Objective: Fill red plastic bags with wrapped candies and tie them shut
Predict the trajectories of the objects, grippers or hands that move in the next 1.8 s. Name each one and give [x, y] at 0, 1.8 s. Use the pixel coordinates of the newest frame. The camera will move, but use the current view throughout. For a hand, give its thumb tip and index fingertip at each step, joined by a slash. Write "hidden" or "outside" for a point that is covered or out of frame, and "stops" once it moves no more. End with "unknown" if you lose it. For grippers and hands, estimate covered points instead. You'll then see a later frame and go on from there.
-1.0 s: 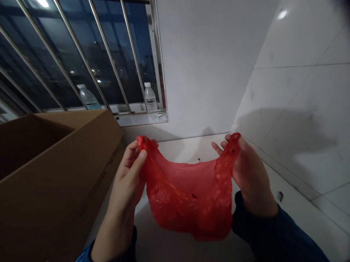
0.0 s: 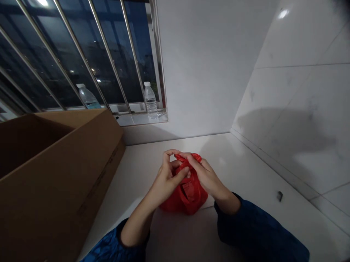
red plastic bag of candies: [185, 189] [185, 180]
left hand: [188, 167]/[181, 155] [180, 162]/[181, 157]
right hand: [188, 156]/[178, 157] [189, 168]/[185, 160]

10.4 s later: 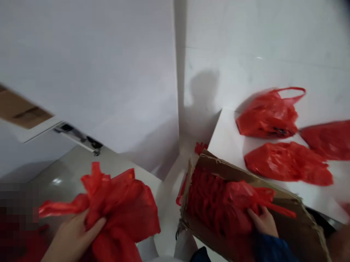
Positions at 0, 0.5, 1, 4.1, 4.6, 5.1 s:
bunch of red plastic bags: [116, 211] outside outside hidden hidden hidden
bunch of red plastic bags: [241, 209] [63, 228] [58, 207] hidden hidden hidden
left hand: [104, 217]/[97, 228] outside outside [73, 251]/[82, 250] outside [195, 225]/[191, 214]
right hand: [247, 206]/[248, 204] [66, 226]/[69, 217] [60, 205]/[63, 199] outside unknown

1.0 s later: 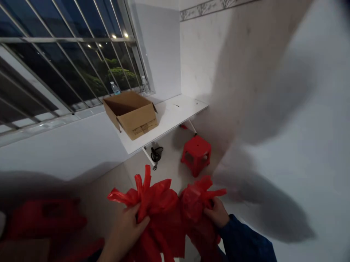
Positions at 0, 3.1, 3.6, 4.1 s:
left hand: [144, 215]/[143, 220] outside unknown
right hand: [203, 209]/[200, 200] outside unknown

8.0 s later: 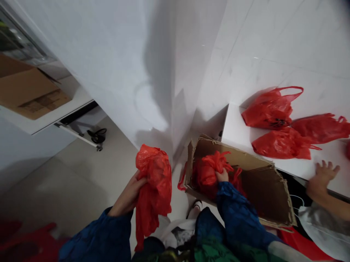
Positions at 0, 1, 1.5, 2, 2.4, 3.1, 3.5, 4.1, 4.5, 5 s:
bunch of red plastic bags: [154, 183] [50, 160] [50, 93] [63, 62] [72, 63] [68, 66] hidden hidden hidden hidden
bunch of red plastic bags: [212, 173] [93, 159] [88, 126] [93, 89] [91, 66] [89, 64] hidden hidden hidden hidden
left hand: [154, 180]/[153, 167] [46, 155]/[53, 148] [42, 92]/[47, 89] [60, 59]/[62, 58] [67, 56]/[68, 57] [64, 61]/[65, 61] [30, 59]/[38, 60] [34, 113]/[53, 117] [92, 172]/[108, 170] [187, 182]/[188, 183]
right hand: [217, 165]/[218, 163] [93, 157]/[92, 149] [89, 120]/[93, 118] [93, 88]/[97, 87] [90, 64]/[91, 63] [90, 66]/[94, 64] [85, 87]/[90, 90] [81, 123]/[85, 123] [126, 196]/[131, 194] [237, 200]/[236, 199]

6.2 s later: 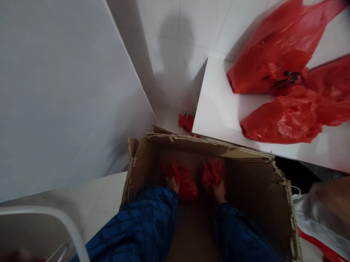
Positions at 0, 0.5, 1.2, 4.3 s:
bunch of red plastic bags: [182, 182] [115, 230] hidden hidden
bunch of red plastic bags: [212, 176] [236, 206] outside hidden
right hand: [210, 180]/[212, 177] [243, 218]/[244, 206] outside outside

